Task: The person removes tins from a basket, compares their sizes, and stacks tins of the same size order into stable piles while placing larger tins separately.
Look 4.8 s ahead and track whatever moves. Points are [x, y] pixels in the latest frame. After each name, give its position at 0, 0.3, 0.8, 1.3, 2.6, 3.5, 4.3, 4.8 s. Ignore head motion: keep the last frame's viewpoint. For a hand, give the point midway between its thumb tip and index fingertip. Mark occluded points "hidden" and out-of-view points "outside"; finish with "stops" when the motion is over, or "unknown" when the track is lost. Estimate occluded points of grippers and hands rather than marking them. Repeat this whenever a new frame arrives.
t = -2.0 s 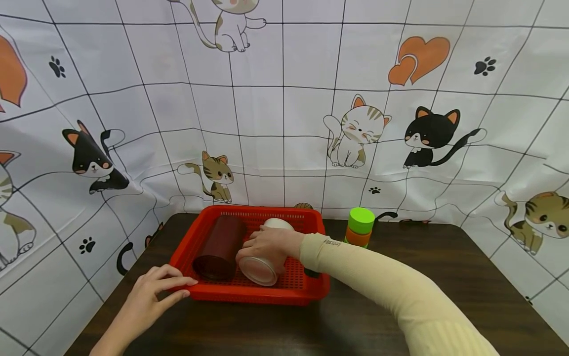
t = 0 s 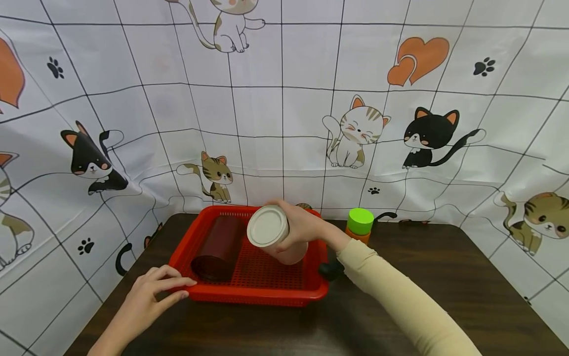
white tin: [278, 236] [274, 235] [275, 229] [280, 217] [390, 168] [425, 205] [412, 239] [409, 248]
right hand: [265, 226] [266, 222] [272, 213] [279, 199] [396, 150] [429, 190] [417, 225] [414, 234]

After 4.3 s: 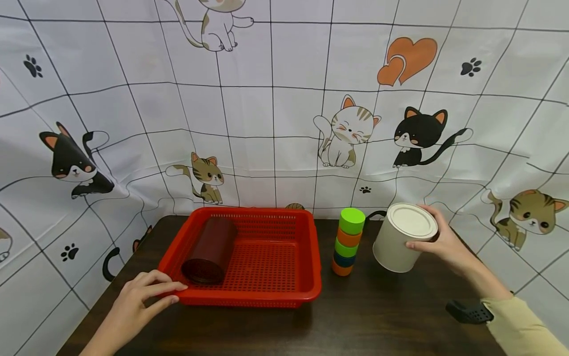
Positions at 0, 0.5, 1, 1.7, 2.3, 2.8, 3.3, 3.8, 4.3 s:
white tin: [403, 238] [400, 247] [397, 254] [395, 257] stops
right hand: [408, 224] [404, 232] [403, 239] [401, 242] [401, 243] [402, 243] [403, 240] [396, 197] [345, 171]

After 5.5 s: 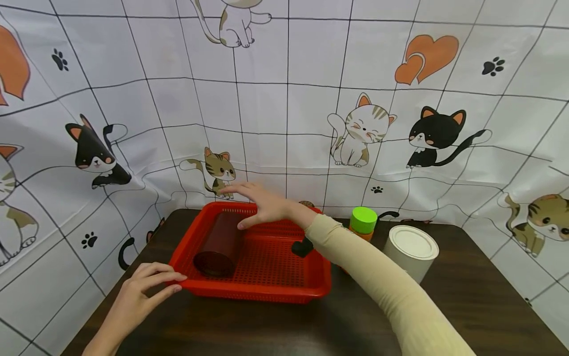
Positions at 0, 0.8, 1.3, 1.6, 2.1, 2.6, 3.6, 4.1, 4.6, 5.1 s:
dark maroon tin: [221, 245] [221, 245] [220, 246] [223, 247] [227, 248] [227, 248] [229, 248] [234, 240] [241, 231] [248, 223]
right hand: [226, 209] [203, 255] [207, 262] [214, 265] [216, 265] [217, 263] [216, 262] [220, 238] [231, 223] [240, 213]

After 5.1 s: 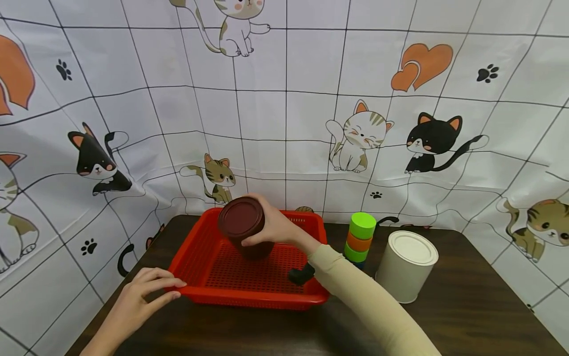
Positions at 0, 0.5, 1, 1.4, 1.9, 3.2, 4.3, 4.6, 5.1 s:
dark maroon tin: [247, 228] [254, 218] [264, 213] [272, 208] [286, 197] [423, 165] [481, 226] [478, 236] [473, 250]
right hand: [240, 218] [250, 208] [261, 202] [269, 195] [285, 181] [425, 149] [486, 209] [484, 222] [480, 236]

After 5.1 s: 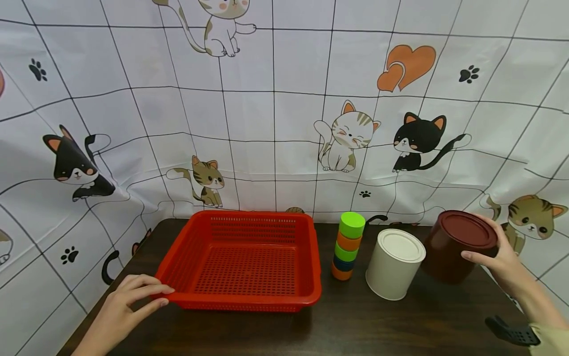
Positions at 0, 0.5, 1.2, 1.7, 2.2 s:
dark maroon tin: [458, 246] [453, 260] [447, 266] stops
right hand: [464, 233] [459, 244] [453, 249] stops

